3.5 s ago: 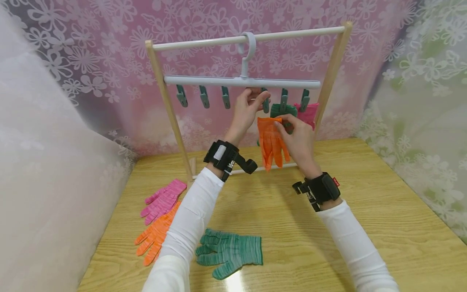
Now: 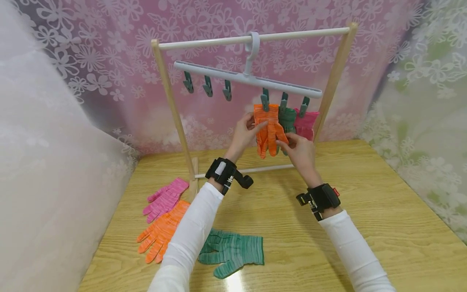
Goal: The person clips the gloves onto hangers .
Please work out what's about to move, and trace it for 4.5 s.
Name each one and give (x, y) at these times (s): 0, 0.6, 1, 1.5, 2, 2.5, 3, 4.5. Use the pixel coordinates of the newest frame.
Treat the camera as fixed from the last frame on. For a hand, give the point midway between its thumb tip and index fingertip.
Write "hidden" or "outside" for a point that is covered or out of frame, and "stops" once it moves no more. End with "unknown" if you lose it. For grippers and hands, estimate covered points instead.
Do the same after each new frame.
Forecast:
orange knit glove: (269, 129) (261, 129) (260, 124) stops
green knit glove: (233, 251) (233, 251) (233, 251) (233, 251) (233, 251) (233, 251) (232, 251) (251, 221)
left hand: (266, 117) (260, 133) (247, 135) (231, 100) (231, 89) (234, 88) (237, 91) (238, 92)
right hand: (281, 140) (275, 151) (268, 163) (258, 176) (251, 209) (246, 246) (246, 249) (258, 192)

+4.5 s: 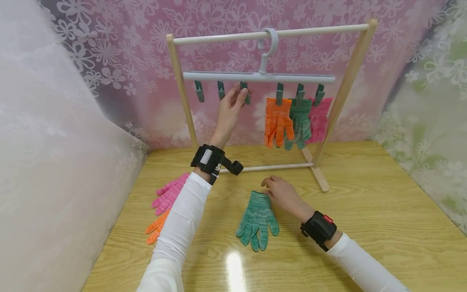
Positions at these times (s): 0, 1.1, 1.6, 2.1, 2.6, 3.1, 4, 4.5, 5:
green knit glove: (258, 219) (257, 203) (254, 185) (254, 156) (253, 138) (254, 130) (252, 123) stops
left hand: (250, 89) (250, 88) (249, 87) (249, 87) (249, 86) (248, 85) (249, 86) (248, 87) (246, 103)
right hand: (266, 191) (258, 181) (253, 162) (254, 135) (255, 115) (256, 105) (254, 97) (261, 98) (269, 113)

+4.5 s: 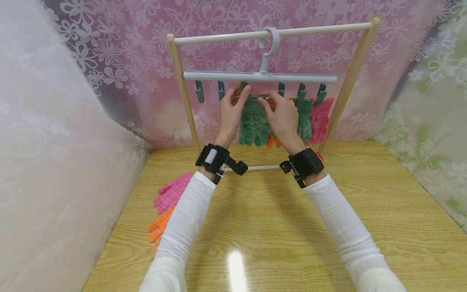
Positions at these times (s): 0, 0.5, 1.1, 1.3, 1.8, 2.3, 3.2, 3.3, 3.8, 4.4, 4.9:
green knit glove: (254, 121) (252, 123) (241, 126) (236, 130) stops
orange knit glove: (160, 225) (160, 225) (160, 225) (160, 225) (160, 225) (160, 225) (177, 224) (177, 224) (189, 233) (212, 224) (218, 217)
left hand: (249, 86) (247, 102) (242, 123) (241, 129) (239, 139) (213, 150) (194, 209) (193, 210) (207, 221) (229, 213) (236, 199)
right hand: (262, 97) (270, 113) (253, 104) (235, 101) (222, 92) (221, 90) (222, 90) (222, 91) (223, 91) (225, 94) (227, 95)

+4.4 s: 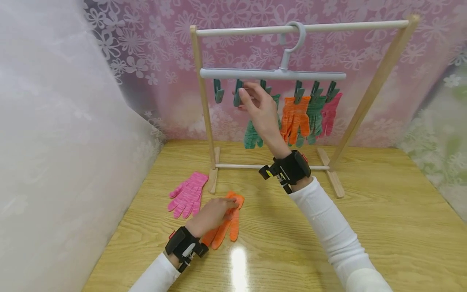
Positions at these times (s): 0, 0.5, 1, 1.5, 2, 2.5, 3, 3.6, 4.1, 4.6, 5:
orange knit glove: (225, 221) (232, 214) (230, 213) (232, 209) (233, 200) (235, 175) (235, 149) (241, 139) (242, 137) (241, 131) (243, 130)
left hand: (239, 210) (247, 196) (236, 188) (239, 191) (244, 180) (244, 156) (240, 132) (240, 119) (240, 115) stops

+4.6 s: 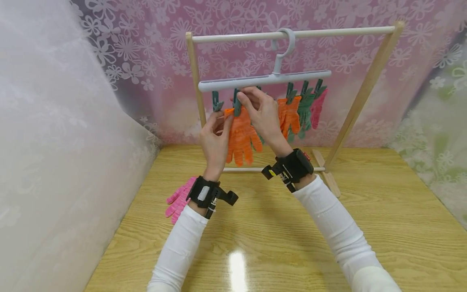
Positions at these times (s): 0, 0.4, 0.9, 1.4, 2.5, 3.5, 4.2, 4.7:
pink knit glove: (180, 198) (180, 198) (180, 198) (180, 198) (180, 198) (188, 200) (188, 206) (187, 218)
left hand: (234, 115) (234, 116) (236, 122) (235, 135) (237, 155) (202, 193) (202, 197) (202, 208)
right hand: (241, 95) (243, 96) (246, 102) (261, 104) (223, 107) stops

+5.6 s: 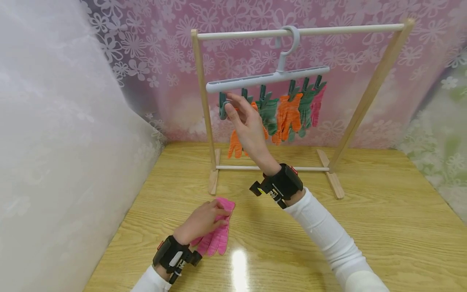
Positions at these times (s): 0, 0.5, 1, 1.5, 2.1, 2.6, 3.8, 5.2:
pink knit glove: (215, 228) (231, 219) (235, 215) (236, 213) (236, 213) (238, 213) (240, 189) (233, 150)
left hand: (231, 218) (248, 209) (250, 196) (240, 191) (243, 196) (247, 193) (250, 171) (229, 129)

